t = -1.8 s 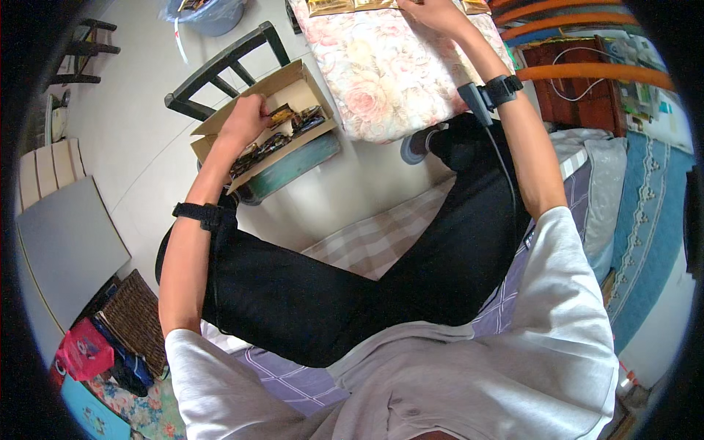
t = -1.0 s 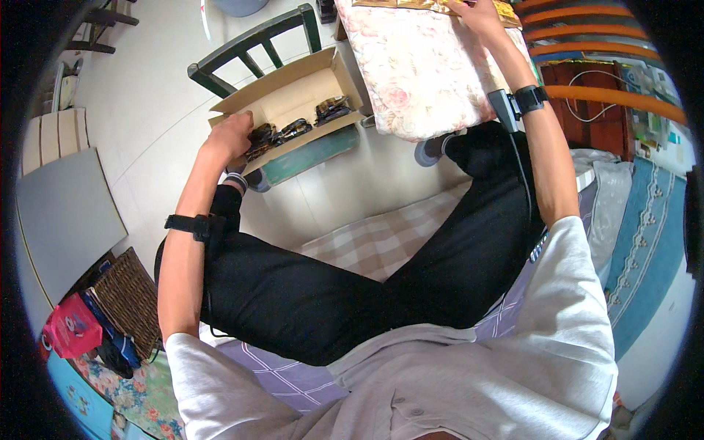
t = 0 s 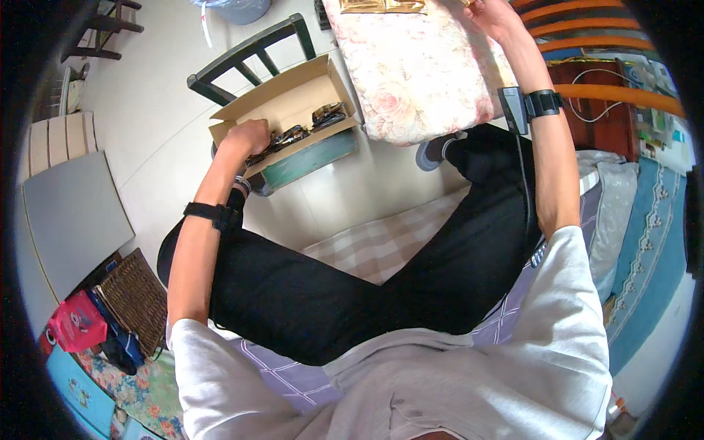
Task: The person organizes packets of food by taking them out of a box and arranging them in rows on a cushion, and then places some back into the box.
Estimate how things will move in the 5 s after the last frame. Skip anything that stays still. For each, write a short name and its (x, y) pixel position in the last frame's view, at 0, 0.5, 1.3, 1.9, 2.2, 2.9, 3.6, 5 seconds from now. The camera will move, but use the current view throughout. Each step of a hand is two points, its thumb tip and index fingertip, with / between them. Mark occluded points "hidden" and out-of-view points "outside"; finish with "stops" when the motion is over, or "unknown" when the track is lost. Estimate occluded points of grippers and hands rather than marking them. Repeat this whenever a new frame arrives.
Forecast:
gold and black food packet: (271, 139) (254, 143) hidden hidden hidden hidden hidden hidden
gold and black food packet: (468, 2) (351, 15) (270, 79) (287, 120) (291, 126) (287, 130) (273, 134) hidden
gold and black food packet: (405, 5) (405, 5) (405, 5) (405, 5) outside outside (305, 51) (326, 104)
left hand: (262, 133)/(259, 135) (258, 58)/(254, 65) (272, 65)/(261, 63) (277, 112)/(276, 108) (281, 127)/(280, 123) (276, 119)/(273, 121) (321, 58)/(306, 34) (310, 108)/(319, 97)
right hand: outside (366, 16)/outside (367, 26)/(367, 9) (403, 13)/outside (403, 9)/outside outside/(415, 6) (337, 64)/(338, 52) (361, 41)/(375, 38)

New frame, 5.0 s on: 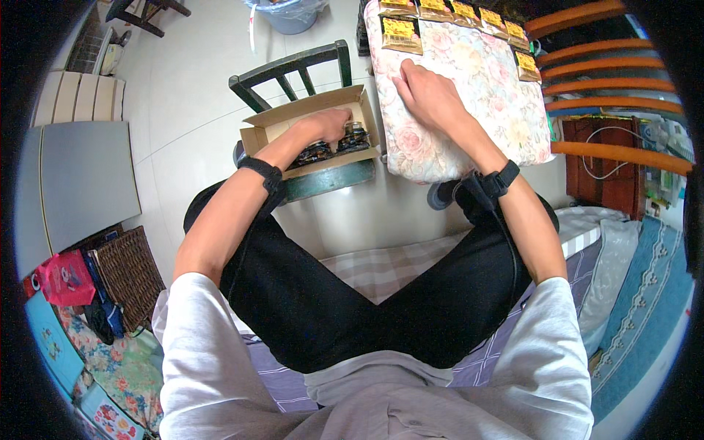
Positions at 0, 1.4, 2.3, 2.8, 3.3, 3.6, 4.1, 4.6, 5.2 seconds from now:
gold and black food packet: (527, 66) (527, 66) (523, 61) (532, 65) (496, 44) (368, 88) (322, 95) (284, 125) (283, 145)
left hand: (337, 130)/(348, 120) (334, 86)/(344, 80) (316, 74)/(320, 66) (308, 63)/(313, 54) (315, 57)/(316, 56) (351, 80)/(350, 71) (324, 81)/(309, 74) (277, 120)/(276, 113) (269, 144)/(270, 142)
right hand: (397, 77)/(410, 75) (396, 76)/(410, 75) (510, 66)/(533, 64) (524, 69)/(555, 72) (502, 38)/(512, 39) (377, 83)/(381, 73) (383, 78)/(390, 75) (409, 39)/(433, 31) (404, 39)/(422, 45)

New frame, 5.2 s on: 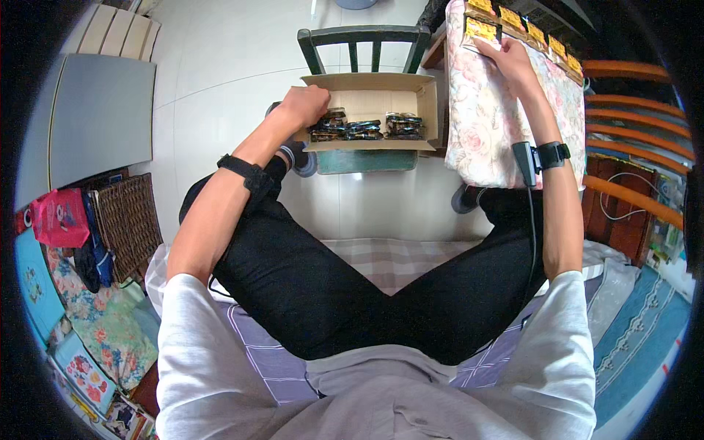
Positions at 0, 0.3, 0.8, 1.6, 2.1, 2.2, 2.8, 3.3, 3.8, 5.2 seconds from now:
gold and black food packet: (481, 33) (484, 40) (431, 60) (380, 91) (365, 106) (370, 103) (364, 122) (359, 121) (359, 121) hidden
left hand: (315, 110)/(316, 109) (320, 109)/(321, 104) (414, 55)/(398, 46) (376, 86)/(367, 76) (367, 103)/(360, 94) (370, 100)/(362, 91) (349, 128)/(354, 116) (340, 109)/(341, 104) (343, 106)/(339, 109) (404, 109)/(395, 104)
right hand: (476, 43)/(490, 54) (482, 46)/(488, 54) (437, 78)/(444, 77) (464, 60)/(465, 60) (491, 56)/(493, 59) (491, 56)/(493, 59) (486, 58)/(491, 61) (486, 59)/(490, 61) (485, 60)/(491, 61) (462, 17)/outside

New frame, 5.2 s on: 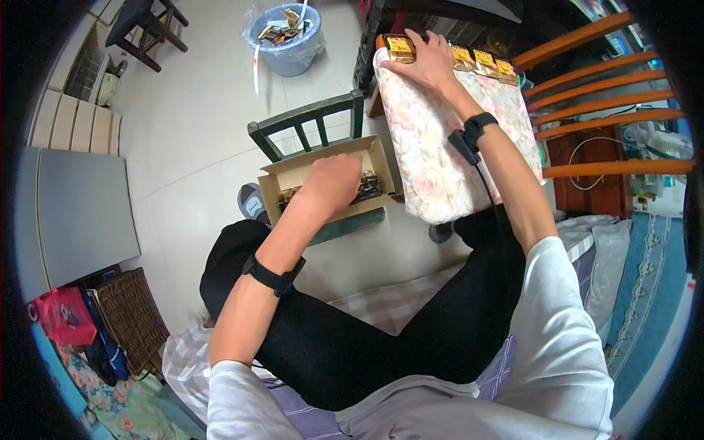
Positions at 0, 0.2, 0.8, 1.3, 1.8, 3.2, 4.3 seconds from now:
gold and black food packet: (400, 48) (396, 49) (402, 77) (399, 116) (397, 114) (323, 183) hidden
gold and black food packet: hidden hidden (438, 69) (436, 111) (430, 124) (446, 129) (405, 150)
left hand: (357, 174)/(348, 171) (359, 177)/(350, 174) (365, 177)/(355, 172) (386, 132)/(371, 114) (398, 113)/(373, 98) (313, 185)/(313, 175) (400, 148)/(389, 139)
right hand: (388, 65)/(408, 30) (382, 63)/(405, 34) (397, 94)/(413, 62) (404, 152)/(412, 106) (419, 133)/(419, 105) (442, 149)/(444, 107) (399, 136)/(399, 132)

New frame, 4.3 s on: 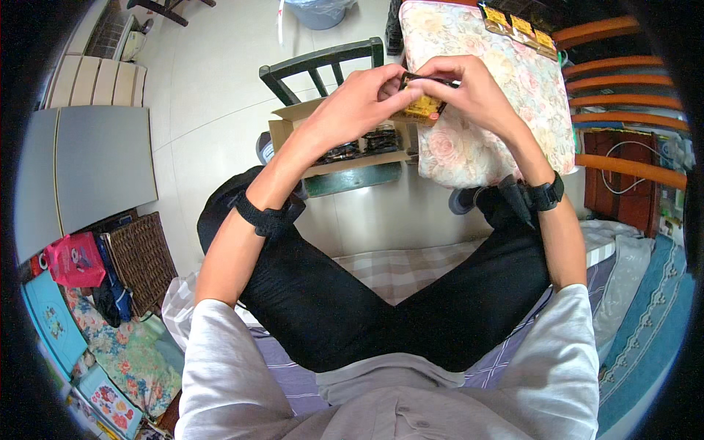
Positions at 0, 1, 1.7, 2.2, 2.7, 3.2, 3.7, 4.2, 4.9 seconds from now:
gold and black food packet: (422, 101) (383, 125) (388, 131) hidden hidden hidden hidden hidden hidden
gold and black food packet: (496, 21) (496, 21) (496, 21) (496, 21) (496, 19) (486, 22) (457, 73) (448, 112) (454, 114)
left hand: (416, 97)/(407, 89) (374, 122)/(369, 117) (371, 143)/(374, 128) (390, 145)/(393, 133) (386, 136)/(388, 125) (388, 125)/(390, 116) (389, 94)/(388, 89) (428, 124)/(413, 112) (447, 146)/(417, 132)
right hand: (417, 85)/(418, 82) (441, 91)/(447, 75) (441, 87)/(448, 72) (481, 40)/(517, 20) (484, 24)/(517, 8) (470, 25)/(504, 17) (448, 81)/(476, 67) (455, 84)/(485, 72) (509, 38)/(540, 37)

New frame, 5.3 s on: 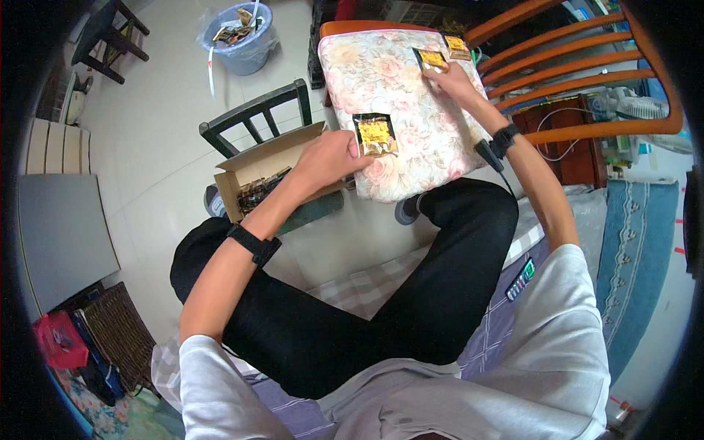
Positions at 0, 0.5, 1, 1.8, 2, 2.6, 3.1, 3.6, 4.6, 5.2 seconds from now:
gold and black food packet: (431, 62) (421, 113) (416, 120) (420, 137) stops
gold and black food packet: (456, 47) (456, 47) (456, 47) hidden hidden (459, 53) (447, 37) (456, 109) (454, 129) (338, 151)
left hand: (372, 161)/(346, 158) (375, 160)/(350, 156) (372, 161)/(347, 155) (370, 159)/(342, 159) (370, 158)/(342, 160) (379, 162)/(354, 162) (381, 162)/(357, 161) (369, 161)/(353, 155) (321, 102)/(305, 108) (338, 130)/(333, 126)
right hand: (423, 74)/(435, 81) (428, 132)/(434, 120) (413, 138)/(407, 95) (446, 122)/(435, 82) (463, 91)/(456, 58) (467, 67)/(453, 28) (464, 48)/(467, 45) (476, 114)/(472, 102) (442, 128)/(466, 114) (350, 137)/(353, 122)

